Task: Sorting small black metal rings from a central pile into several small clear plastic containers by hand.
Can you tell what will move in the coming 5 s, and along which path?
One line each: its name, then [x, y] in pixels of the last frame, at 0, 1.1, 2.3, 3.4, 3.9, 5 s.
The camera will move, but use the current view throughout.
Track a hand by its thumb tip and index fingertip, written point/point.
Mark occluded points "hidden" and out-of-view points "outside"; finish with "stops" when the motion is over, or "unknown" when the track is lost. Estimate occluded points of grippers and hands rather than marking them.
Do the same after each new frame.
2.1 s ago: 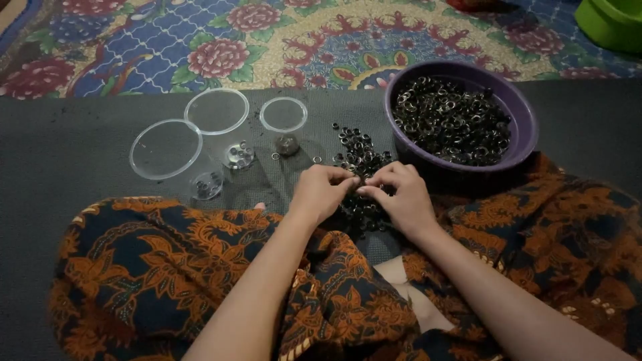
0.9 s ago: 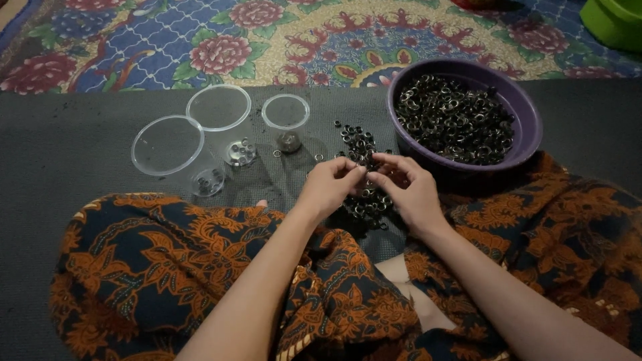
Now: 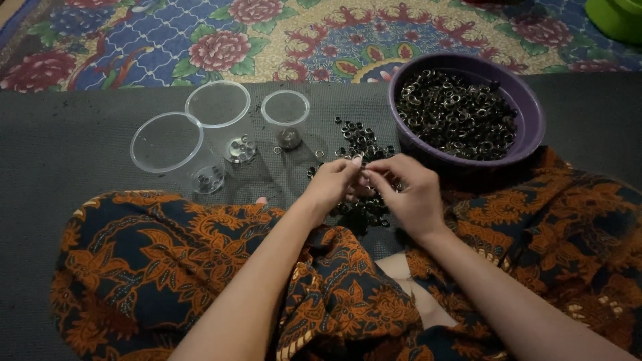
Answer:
left hand: [361, 159]/[362, 171] [365, 162]/[365, 169] [363, 170]/[364, 177] [312, 99]/[323, 118] [315, 117]/[301, 125] [274, 152]/[275, 156]
right hand: [365, 173]/[367, 166] [376, 163]/[375, 159] [375, 163]/[373, 164] [378, 162]/[387, 162] [380, 165]/[385, 166] [372, 181]/[373, 180]

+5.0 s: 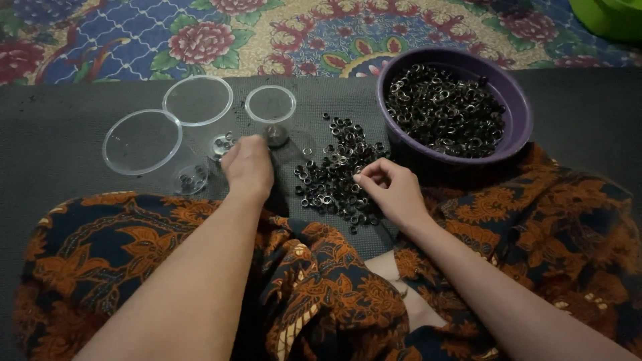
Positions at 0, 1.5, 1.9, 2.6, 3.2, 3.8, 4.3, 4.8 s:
left hand: [260, 151]/[260, 156] [300, 163]/[297, 171] [290, 158]/[292, 165] [267, 106]/[267, 101] [279, 165]/[280, 176] [290, 181]/[284, 184] [310, 196]/[299, 175] [311, 198]/[313, 179]
right hand: [358, 181]/[360, 180] [344, 155]/[348, 151] [339, 156]/[341, 152] [332, 158]/[331, 162] [297, 109]/[303, 109] [276, 83]/[263, 69] [366, 173]/[376, 153] [326, 205]/[335, 222]

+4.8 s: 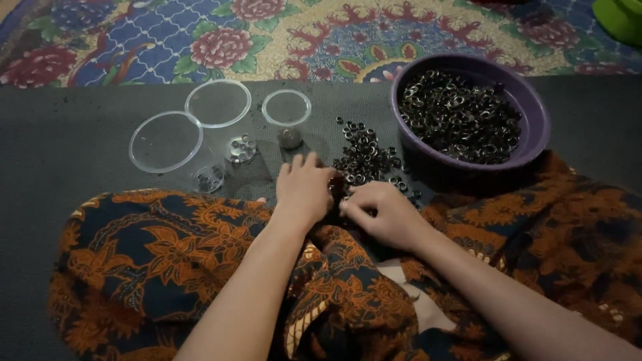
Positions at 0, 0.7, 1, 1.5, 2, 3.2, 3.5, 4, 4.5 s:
small black metal ring: hidden hidden [349, 152] [344, 161] [367, 171] hidden hidden hidden hidden
small black metal ring: hidden hidden hidden hidden hidden hidden hidden [371, 189] [375, 172]
left hand: [327, 197]/[329, 178] [345, 168]/[337, 167] [355, 156]/[350, 165] [353, 162]/[352, 171] [363, 172]/[362, 174] [316, 110]/[314, 119] [295, 93]/[288, 86] [357, 200]/[359, 194] [367, 176]/[367, 176]
right hand: [343, 203]/[351, 220] [393, 188]/[394, 177] [391, 192]/[389, 181] [393, 191]/[398, 190] [384, 173]/[385, 165] [408, 157]/[399, 161] [399, 168]/[395, 164] [382, 195]/[382, 188] [376, 171]/[378, 169]

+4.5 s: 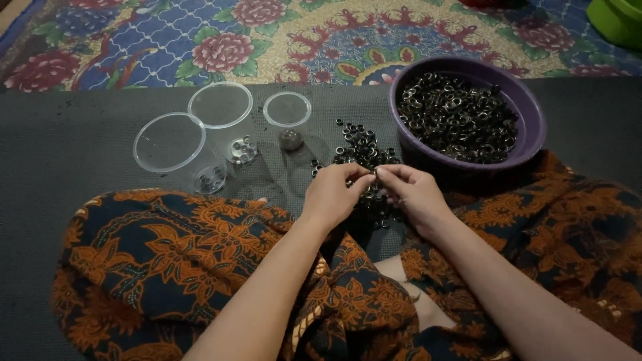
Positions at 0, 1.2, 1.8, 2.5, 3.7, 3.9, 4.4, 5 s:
small black metal ring: [375, 173] [339, 146] hidden hidden hidden hidden hidden hidden
small black metal ring: hidden hidden [382, 170] [372, 174] [368, 179] [375, 176] [373, 175] hidden
left hand: [367, 177]/[367, 177] [339, 148]/[336, 152] [222, 77]/[223, 77] [362, 181]/[366, 172] [341, 146]/[346, 149] [238, 103]/[238, 99] [369, 184]/[369, 179] [285, 102]/[277, 100]
right hand: [377, 172]/[378, 170] [373, 208]/[372, 199] [382, 170]/[379, 182] [372, 171]/[371, 179] [367, 180]/[368, 182] [376, 180]/[374, 173] [372, 178]/[377, 170] [367, 205]/[366, 189]

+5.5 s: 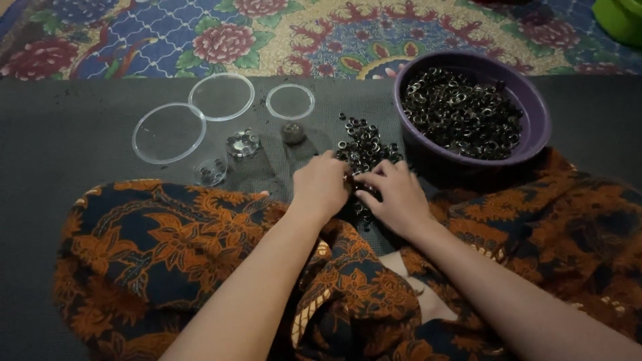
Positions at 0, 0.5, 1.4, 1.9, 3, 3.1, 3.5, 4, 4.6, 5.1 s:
left hand: [341, 184]/[345, 178] [338, 183]/[341, 184] [355, 164]/[357, 181] [360, 164]/[363, 169] [350, 143]/[342, 149] [348, 169]/[344, 165] [336, 172]/[334, 177] [289, 81]/[285, 87] [367, 179]/[365, 172] [366, 178]/[364, 177]
right hand: [362, 195]/[360, 182] [362, 187]/[365, 186] [373, 168]/[374, 159] [374, 170]/[372, 168] [380, 174]/[375, 170] [377, 175]/[371, 171] [388, 178]/[381, 173] [375, 197]/[374, 191] [384, 176]/[380, 176] [377, 172]/[375, 171]

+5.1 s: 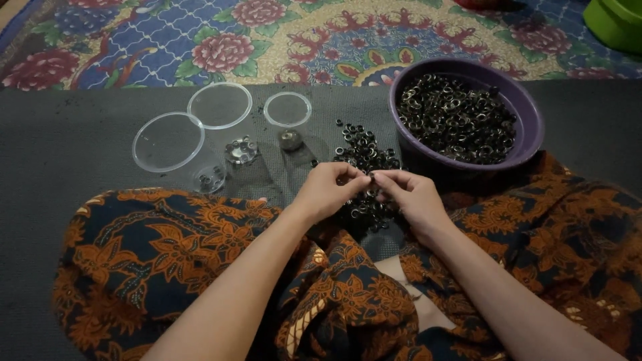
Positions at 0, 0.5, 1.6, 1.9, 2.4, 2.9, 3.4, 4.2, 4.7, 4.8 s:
left hand: [364, 183]/[362, 183] [362, 176]/[360, 177] [365, 173]/[365, 178] [369, 169]/[370, 180] [367, 177]/[364, 170] [333, 171]/[331, 179] [346, 199]/[353, 197] [339, 192]/[352, 189] [333, 177]/[335, 172] [340, 178]/[341, 170]
right hand: [375, 177]/[374, 176] [374, 176]/[374, 172] [365, 178]/[369, 163] [369, 177]/[372, 166] [378, 170]/[371, 173] [364, 202]/[369, 187] [369, 216]/[365, 203] [375, 190]/[380, 185] [380, 188]/[378, 179] [378, 186]/[376, 178]

